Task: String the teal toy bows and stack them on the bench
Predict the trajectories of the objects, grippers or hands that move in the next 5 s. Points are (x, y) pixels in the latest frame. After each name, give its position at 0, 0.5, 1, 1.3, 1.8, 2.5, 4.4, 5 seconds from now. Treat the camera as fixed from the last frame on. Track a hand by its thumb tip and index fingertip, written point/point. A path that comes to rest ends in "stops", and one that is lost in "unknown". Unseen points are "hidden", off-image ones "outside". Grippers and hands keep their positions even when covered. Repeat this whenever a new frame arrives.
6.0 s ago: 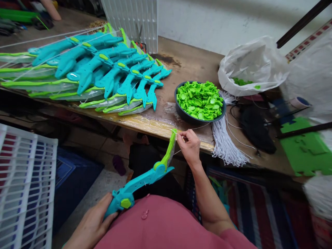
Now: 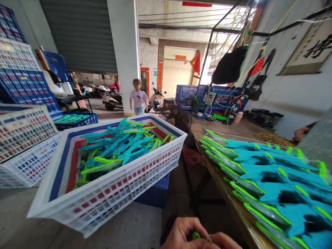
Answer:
teal and green toy bow: (196, 237) (195, 240) outside outside outside outside outside outside
left hand: (210, 245)/(205, 244) outside outside outside outside (215, 247)/outside outside outside

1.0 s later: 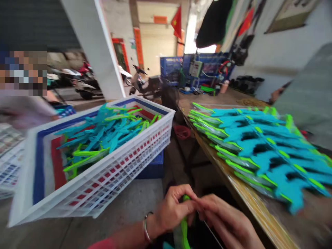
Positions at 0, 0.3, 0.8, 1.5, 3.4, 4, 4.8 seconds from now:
teal and green toy bow: (183, 235) outside outside outside (180, 238) outside outside
white bow string: (209, 227) (229, 248) outside outside (196, 214) outside (199, 207)
left hand: (201, 201)/(197, 205) (200, 201)/(198, 207) (200, 201)/(197, 204) (198, 198)/(196, 208) (198, 199)/(196, 203) (198, 199)/(196, 207) (197, 192)/(191, 200)

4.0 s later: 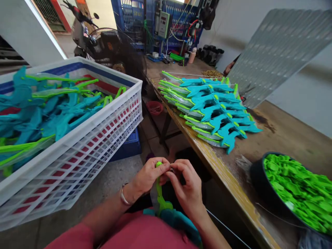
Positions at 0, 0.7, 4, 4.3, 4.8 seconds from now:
teal and green toy bow: (182, 223) (164, 195) hidden hidden (211, 83)
teal and green toy bow: hidden hidden (226, 168) (229, 174) (218, 170)
white bow string: (218, 221) (171, 170) hidden hidden hidden
left hand: (171, 164)/(169, 171) (169, 159)/(165, 167) (231, 188)/(220, 180) (232, 182)/(223, 180) (222, 174)/(213, 173)
right hand: (171, 171)/(170, 169) (179, 174)/(172, 178) (291, 201)/(291, 202) (288, 198)/(288, 198) (256, 184)/(251, 179)

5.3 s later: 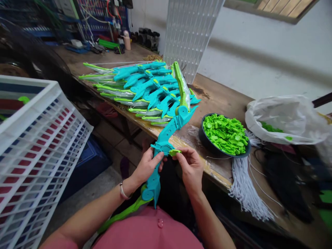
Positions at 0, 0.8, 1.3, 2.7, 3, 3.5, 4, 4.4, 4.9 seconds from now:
teal and green toy bow: (163, 147) (162, 148) (164, 149) (128, 142) (104, 145) (107, 208) (109, 230) (114, 229) (112, 229)
small green plastic cap: (174, 152) (169, 152) (168, 151) (122, 144) hidden hidden hidden hidden hidden
small green plastic cap: hidden hidden hidden hidden (228, 141) (162, 168) (114, 219) (120, 219) (116, 221)
left hand: (165, 151)/(164, 152) (168, 152)/(165, 158) (170, 152)/(166, 160) (114, 139)/(129, 138) (100, 140)/(113, 130) (106, 190)/(112, 188) (105, 205)/(112, 208) (105, 211)/(112, 212) (100, 207)/(110, 210)
right hand: (177, 153)/(179, 152) (171, 158)/(168, 157) (171, 161)/(165, 157) (218, 144)/(217, 144) (224, 141)/(222, 141) (168, 174)/(166, 173) outside/(116, 238) (135, 243)/(118, 239) outside/(121, 222)

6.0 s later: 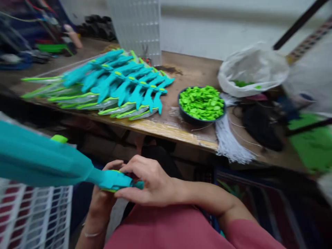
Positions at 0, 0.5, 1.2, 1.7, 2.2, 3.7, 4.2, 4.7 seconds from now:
teal and green toy bow: (112, 181) (151, 162) (146, 158) (142, 189) (133, 196) (145, 188) (156, 177) (152, 188)
white bow string: (201, 128) (207, 126) (147, 175) (163, 159) hidden (157, 170) (145, 170) (102, 164)
small green plastic cap: (108, 190) (154, 163) (153, 161) hidden hidden hidden hidden hidden
small green plastic cap: (130, 169) (143, 155) (145, 157) (142, 191) (133, 198) (146, 192) (157, 180) (153, 193)
left hand: (112, 187)/(118, 165) (152, 169)/(149, 167) (145, 167)/(150, 167) (138, 201)/(142, 193) (130, 205)/(129, 200) (138, 197)/(142, 188) (71, 172)/(78, 173) (73, 170)/(86, 169)
right hand: (115, 200)/(120, 176) (205, 133)/(199, 129) (151, 185)/(147, 189) (171, 147)/(168, 146) unknown

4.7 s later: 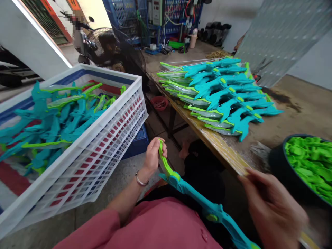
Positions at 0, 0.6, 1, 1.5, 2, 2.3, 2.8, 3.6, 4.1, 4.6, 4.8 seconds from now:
teal and green toy bow: (213, 212) (155, 169) (157, 168) (205, 221) (194, 208) (184, 213) (189, 216) (199, 217) (202, 218) (200, 215) (199, 216)
white bow string: (205, 159) (199, 171) (194, 181) (185, 198) (189, 184) (192, 177) (179, 161) (191, 173) (188, 176) (195, 180) (187, 171)
left hand: (161, 138)/(164, 142) (152, 164)/(156, 169) (156, 163)/(159, 168) (159, 161)/(166, 166) (171, 153)/(177, 152) (179, 156)/(182, 159) (182, 161)/(184, 163) (181, 161)/(179, 168) (188, 164)/(183, 169) (187, 164)/(185, 167) (185, 160)/(183, 165)
right hand: (242, 176)/(243, 171) (168, 170)/(159, 175) (166, 170)/(159, 171) (168, 171)/(164, 174) (174, 163)/(167, 161) (205, 144)/(203, 147) (179, 162)/(181, 163) (181, 166)/(183, 172) (189, 169)/(183, 174) (188, 162)/(192, 168) (188, 163)/(186, 166)

